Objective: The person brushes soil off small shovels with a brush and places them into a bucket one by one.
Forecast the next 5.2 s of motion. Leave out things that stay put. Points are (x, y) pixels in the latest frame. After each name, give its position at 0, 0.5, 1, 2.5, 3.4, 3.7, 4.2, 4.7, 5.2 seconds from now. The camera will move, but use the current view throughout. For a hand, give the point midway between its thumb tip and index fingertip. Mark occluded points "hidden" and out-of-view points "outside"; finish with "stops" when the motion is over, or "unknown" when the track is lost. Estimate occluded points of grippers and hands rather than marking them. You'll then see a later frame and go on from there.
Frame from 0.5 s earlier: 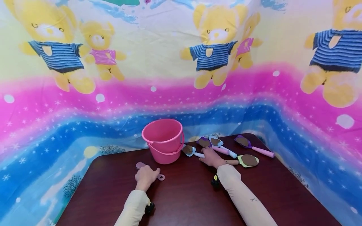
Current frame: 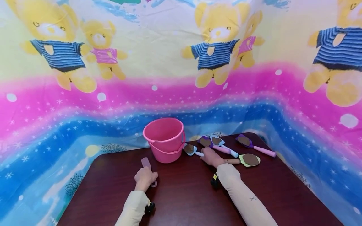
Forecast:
pink brush: (148, 168) (148, 167) (149, 168) (179, 163) (185, 162) stops
light blue shovel: (196, 153) (195, 153) (197, 157) (191, 164) (189, 162) stops
brown soil clump: (189, 149) (189, 151) (191, 154) (186, 163) (179, 160) stops
left hand: (153, 177) (149, 177) (147, 177) (179, 171) (186, 172) (186, 171) (185, 174) stops
right hand: (203, 157) (203, 160) (205, 161) (199, 168) (198, 167) stops

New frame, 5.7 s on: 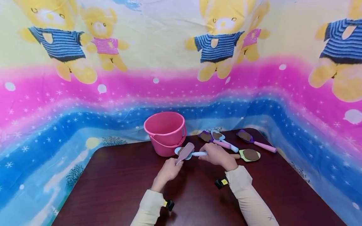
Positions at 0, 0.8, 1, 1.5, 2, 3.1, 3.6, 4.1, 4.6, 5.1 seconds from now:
pink brush: (183, 156) (182, 156) (183, 156) (182, 156) (179, 156) (188, 159) (181, 155) (180, 153) (193, 159) (190, 160)
light blue shovel: (191, 154) (193, 155) (194, 155) (196, 156) (198, 157) stops
brown soil clump: (180, 152) hidden hidden hidden (187, 155) hidden (189, 154) (187, 151) (187, 156) (185, 156)
left hand: (182, 166) (182, 167) (182, 167) (181, 168) (178, 166) (189, 169) (182, 165) (181, 164) (194, 169) (191, 171)
right hand: (202, 159) (202, 160) (204, 160) (206, 161) stops

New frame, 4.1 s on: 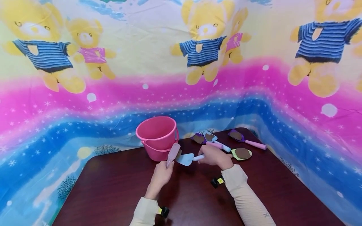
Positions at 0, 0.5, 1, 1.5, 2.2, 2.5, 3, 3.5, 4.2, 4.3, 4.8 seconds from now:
pink brush: (172, 156) (185, 161) (182, 162) (180, 161) (176, 159) (170, 158) (166, 157) (172, 157) (180, 161) (180, 161) (172, 160)
brown soil clump: (179, 154) (179, 158) (177, 159) (176, 155) (180, 148) (180, 149) (177, 150) (179, 160) (182, 174) stops
left hand: (173, 167) (187, 171) (184, 173) (181, 172) (176, 170) (171, 168) (167, 168) (173, 168) (182, 171) (181, 171) (172, 171)

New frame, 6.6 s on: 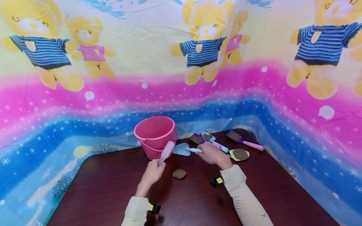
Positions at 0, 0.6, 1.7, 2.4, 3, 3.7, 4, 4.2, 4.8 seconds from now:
pink brush: (165, 154) (169, 155) (177, 157) (180, 157) (178, 156) (177, 156) (176, 156) (175, 155) (171, 155)
left hand: (164, 166) (168, 167) (177, 169) (181, 170) (179, 168) (178, 169) (177, 169) (176, 169) (172, 168)

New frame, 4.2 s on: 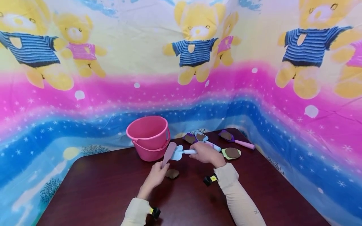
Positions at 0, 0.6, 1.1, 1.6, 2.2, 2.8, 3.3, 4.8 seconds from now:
left hand: (169, 169) (164, 167) (163, 167) (168, 168) (165, 167) (162, 167) (160, 167) (169, 171)

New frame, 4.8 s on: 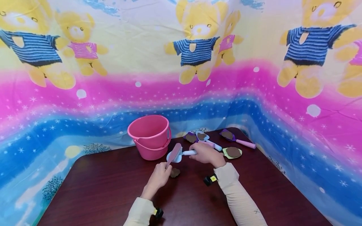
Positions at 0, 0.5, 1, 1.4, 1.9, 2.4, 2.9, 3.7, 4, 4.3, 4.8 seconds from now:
pink brush: (173, 156) (167, 156) (164, 155) (164, 154) (162, 154) (168, 152) (175, 154) (170, 154) (167, 154) stops
left hand: (170, 170) (165, 169) (162, 168) (162, 168) (160, 168) (166, 167) (172, 169) (167, 168) (166, 169) (165, 169) (163, 168)

